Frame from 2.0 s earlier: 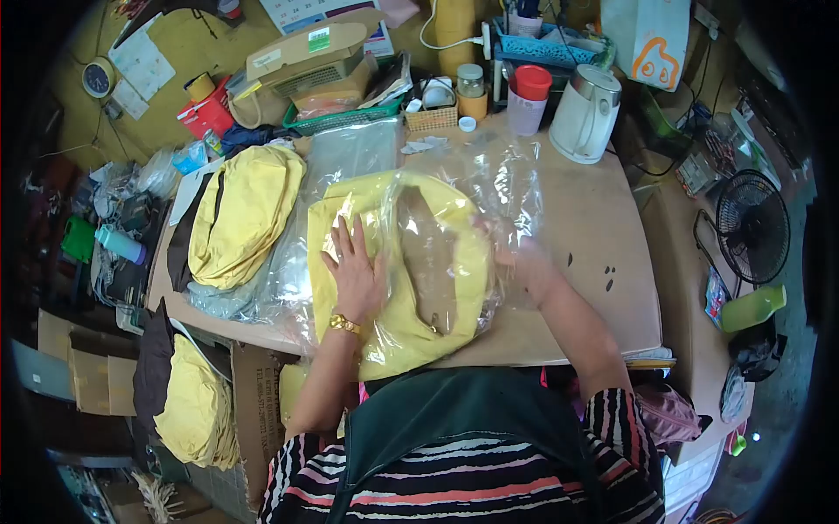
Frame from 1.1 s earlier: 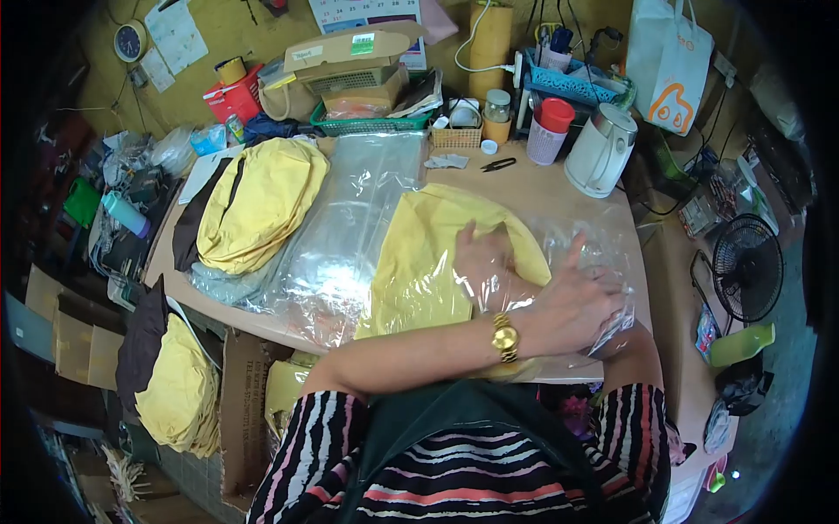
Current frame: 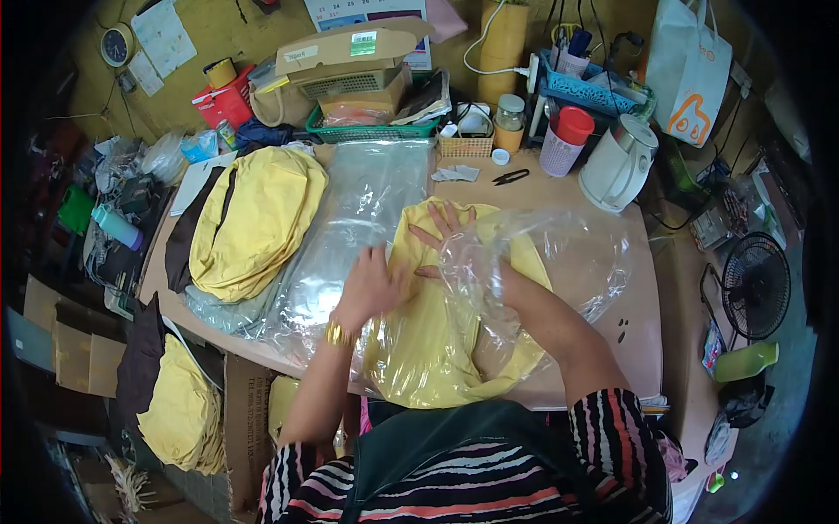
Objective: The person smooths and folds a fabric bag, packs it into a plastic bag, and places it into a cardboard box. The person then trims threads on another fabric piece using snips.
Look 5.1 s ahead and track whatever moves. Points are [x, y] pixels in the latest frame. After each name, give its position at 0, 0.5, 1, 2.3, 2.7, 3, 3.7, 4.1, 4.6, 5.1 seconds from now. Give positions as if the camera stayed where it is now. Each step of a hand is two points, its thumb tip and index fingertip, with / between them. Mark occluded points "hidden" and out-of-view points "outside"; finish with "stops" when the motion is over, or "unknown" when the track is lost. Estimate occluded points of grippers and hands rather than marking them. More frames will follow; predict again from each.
yellow fabric shoulder bag: [443, 304] [437, 304] [419, 310] [402, 301] [468, 272] [411, 255] [379, 306] [356, 320] [371, 336] [368, 351]
clear plastic bag: [488, 288] [480, 289] [467, 317] [463, 294] [476, 227] [433, 214] [435, 305] [413, 315] [419, 297] [413, 304]
left hand: [410, 274]/[387, 254] [382, 335]/[364, 343] [346, 329]/[350, 341] [444, 341]/[425, 298] [399, 313]/[393, 289] [412, 319]/[445, 313] [368, 262]/[343, 230] [536, 311]/[549, 238] [298, 171]/[296, 171] [229, 196]/[233, 180]
right hand: [425, 269]/[420, 225] [420, 263]/[417, 217] [553, 374]/[515, 346] [563, 274]/[589, 267] [632, 14]/[612, 22] unknown

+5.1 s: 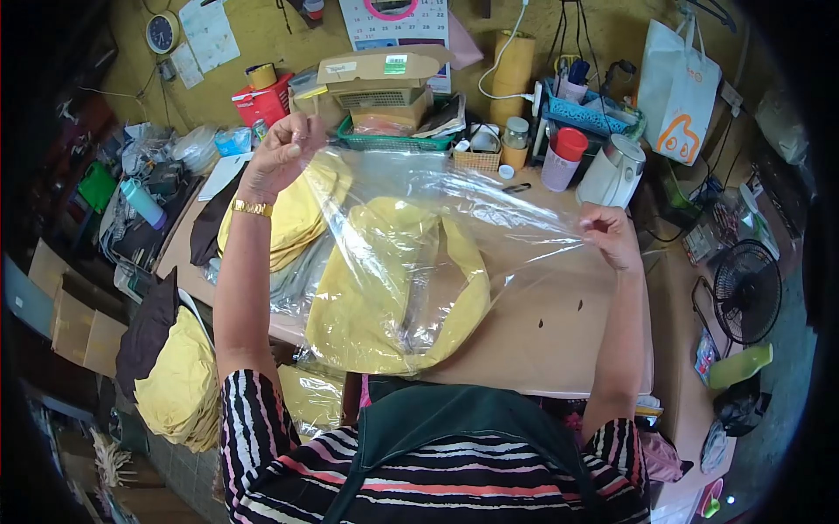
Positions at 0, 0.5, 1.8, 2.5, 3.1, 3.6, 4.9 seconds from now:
yellow fabric shoulder bag: [387, 286] [385, 284] [397, 275] stops
clear plastic bag: [426, 249] [428, 249] [426, 273] [427, 274] [429, 272] [427, 272] [423, 276]
left hand: [300, 151]/[300, 143] [325, 108]/[328, 115] [470, 276]/[471, 273] [465, 263]/[471, 260] [478, 269]/[480, 268] [477, 282]/[470, 270] [487, 285]/[492, 272]
right hand: [585, 240]/[587, 228] [626, 220]/[615, 226] [495, 245]/[498, 236] [516, 216]/[476, 213] [506, 235]/[487, 239] [484, 266]/[483, 257] [502, 278]/[501, 270]

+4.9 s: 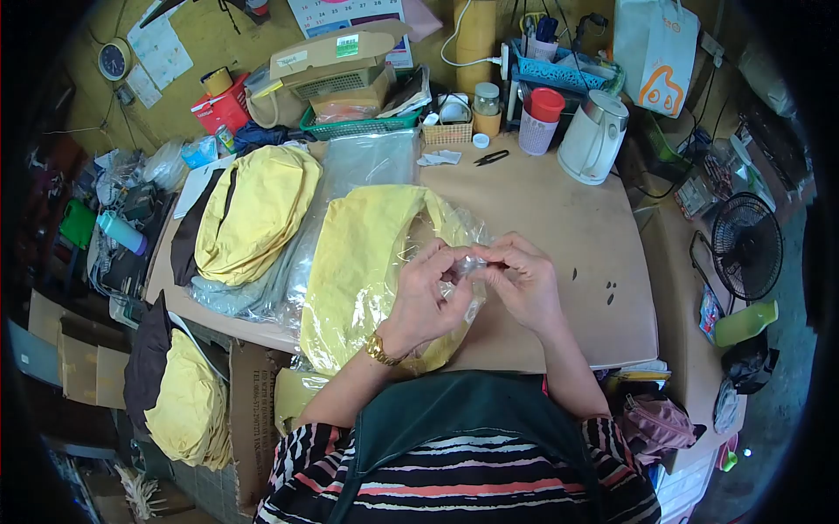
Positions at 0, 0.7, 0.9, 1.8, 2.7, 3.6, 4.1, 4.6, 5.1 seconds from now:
yellow fabric shoulder bag: [371, 272] [372, 275] [373, 275] [531, 264] [517, 262] [521, 262] [519, 267] [509, 259] [517, 263]
clear plastic bag: [396, 271] [397, 273] [399, 271] [479, 265] [476, 266] [460, 263] [459, 272] [451, 266] [449, 273]
left hand: [468, 272]/[471, 257] [483, 272]/[485, 263] [470, 273]/[467, 267] [340, 251]/[339, 233] [414, 257]/[412, 263] [311, 276]/[307, 278] [392, 264]/[374, 233] [338, 281]/[332, 279] [384, 262]/[370, 235]
right hand: [482, 262]/[481, 254] [490, 260]/[484, 265] [501, 255]/[492, 257] [602, 246]/[613, 219] [518, 229]/[534, 207] [522, 225]/[537, 207] [495, 236]/[507, 211] [494, 235]/[506, 208] [508, 232]/[515, 209]

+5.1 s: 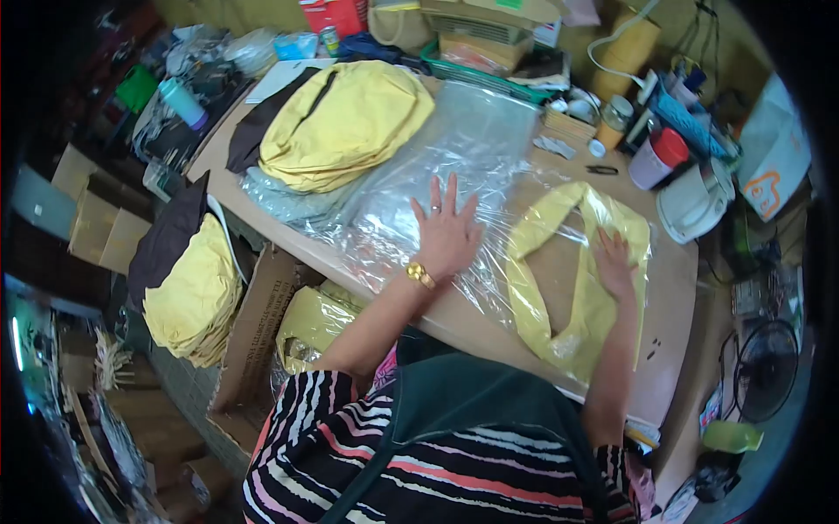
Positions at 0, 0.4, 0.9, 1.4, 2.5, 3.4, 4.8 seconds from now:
yellow fabric shoulder bag: [590, 282] [587, 289] [318, 313] [325, 344] [343, 329] stops
clear plastic bag: [524, 262] [533, 272] [300, 336] [310, 361] [332, 343] stops
black thread snips: [602, 169] [602, 169] [602, 169] [602, 169] [599, 178] [583, 274] [670, 325]
yellow fabric bag with brown lining out: [338, 122] [338, 122] [338, 122] [338, 122] [347, 115] [529, 270] [542, 270]
left hand: [478, 228]/[473, 194] [429, 227]/[418, 186] [267, 376]/[261, 372] [283, 392]/[265, 403] [353, 128]/[348, 131] [518, 331]/[539, 301] [425, 268]/[443, 267]
right hand: [597, 250]/[609, 231] [628, 301]/[631, 274] [303, 293]/[300, 287] [320, 351]/[311, 336] [602, 177]/[604, 175] [563, 279]/[575, 260] [657, 313]/[657, 309]

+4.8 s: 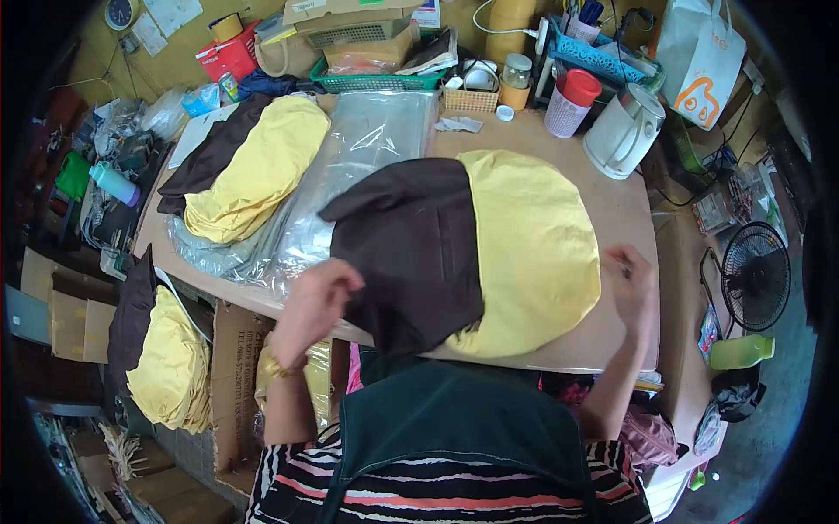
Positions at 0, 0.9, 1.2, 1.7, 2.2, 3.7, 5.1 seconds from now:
black thread snips: [624, 269] [499, 258] [506, 208] [495, 211] [489, 214] [627, 258] [438, 166]
yellow fabric bag with brown lining out: [469, 253] [481, 250] [481, 253] [481, 253] [485, 254] [487, 257] [462, 256]
right hand: [605, 260]/[605, 256] [497, 257]/[500, 238] [483, 209]/[487, 205] [481, 208]/[488, 201] [473, 216]/[483, 197] [610, 246]/[618, 236] [404, 182]/[404, 179]

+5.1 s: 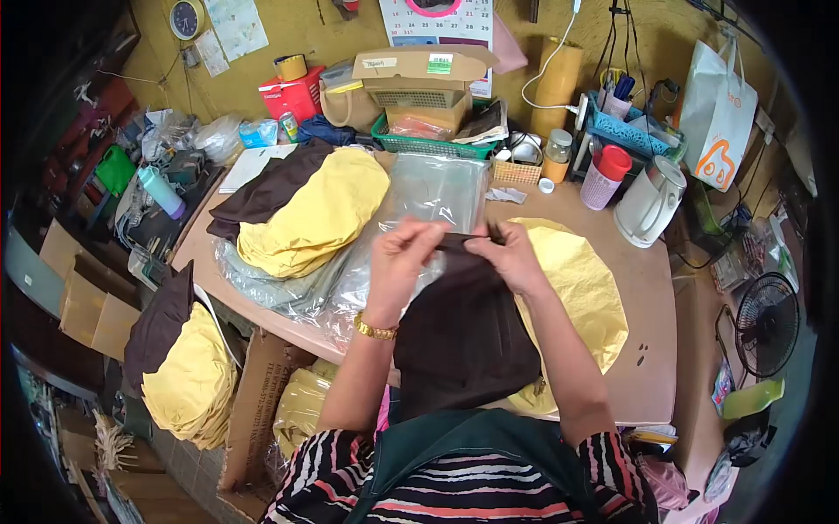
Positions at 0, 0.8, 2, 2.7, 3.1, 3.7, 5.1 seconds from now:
black thread snips: [496, 236] [593, 289] [554, 265] [621, 223] [580, 253] [536, 282] [489, 286]
yellow fabric bag with brown lining out: [514, 314] [547, 322] [570, 339] [567, 331] [551, 323] [558, 320] [558, 320]
left hand: [427, 230]/[436, 231] [429, 231]/[435, 233] [482, 252]/[490, 264] [425, 254]/[420, 260] [488, 275]/[483, 284] [470, 257]/[453, 245] [439, 281]/[448, 294]
right hand: [469, 248]/[469, 245] [587, 287]/[594, 272] [539, 257]/[548, 253] [595, 212]/[593, 217] [548, 237]/[555, 229] [534, 283]/[540, 276] [494, 295]/[502, 282]

